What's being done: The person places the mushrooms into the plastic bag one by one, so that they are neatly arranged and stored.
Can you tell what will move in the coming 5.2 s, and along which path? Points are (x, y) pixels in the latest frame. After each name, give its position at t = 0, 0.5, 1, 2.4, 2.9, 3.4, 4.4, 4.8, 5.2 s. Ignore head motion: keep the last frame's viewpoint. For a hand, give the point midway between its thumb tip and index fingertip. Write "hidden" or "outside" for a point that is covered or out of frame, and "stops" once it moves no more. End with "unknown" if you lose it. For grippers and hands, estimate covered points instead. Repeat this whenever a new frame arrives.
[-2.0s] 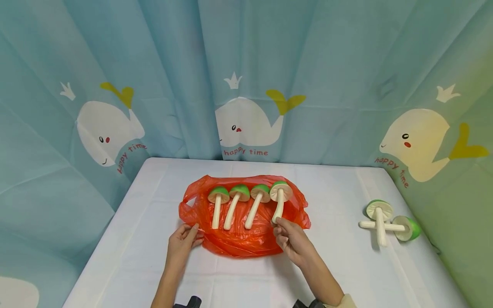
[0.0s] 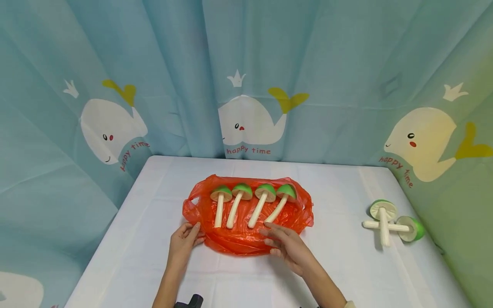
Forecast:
green-capped toy mushroom: (384, 219) (384, 219) (384, 219) (385, 220) (385, 215) (370, 213) (305, 203) (270, 206) (255, 205)
right hand: (269, 226) (328, 233) unknown

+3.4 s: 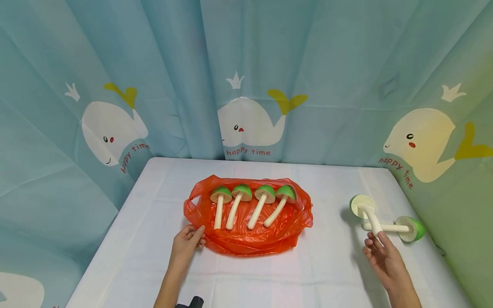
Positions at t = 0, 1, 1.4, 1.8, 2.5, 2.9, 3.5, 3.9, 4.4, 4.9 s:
green-capped toy mushroom: (369, 213) (304, 204) (269, 207) (254, 206) (251, 209) (250, 211) (254, 214) (253, 206) (251, 212) (248, 212)
right hand: (377, 234) (324, 231) (291, 227) (272, 224) (261, 231) (260, 235) (257, 240) (252, 234) (251, 245) (253, 240)

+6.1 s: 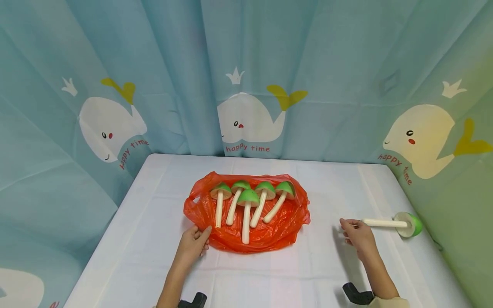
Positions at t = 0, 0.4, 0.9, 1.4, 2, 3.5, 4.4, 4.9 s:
green-capped toy mushroom: (398, 224) (398, 224) (398, 225) (400, 223) (398, 221) (298, 199) (273, 198) (277, 203)
right hand: (343, 222) (367, 227) (366, 227) (369, 227) (377, 227) (292, 230) (274, 225) (275, 232)

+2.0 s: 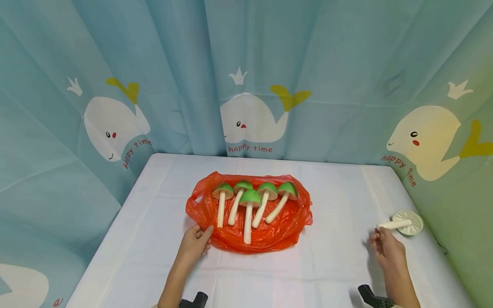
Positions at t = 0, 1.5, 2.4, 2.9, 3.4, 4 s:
green-capped toy mushroom: (401, 223) (300, 200) (276, 198) (279, 203) (277, 203) hidden
right hand: (380, 229) (294, 231) (276, 226) (276, 233) (276, 233) unknown

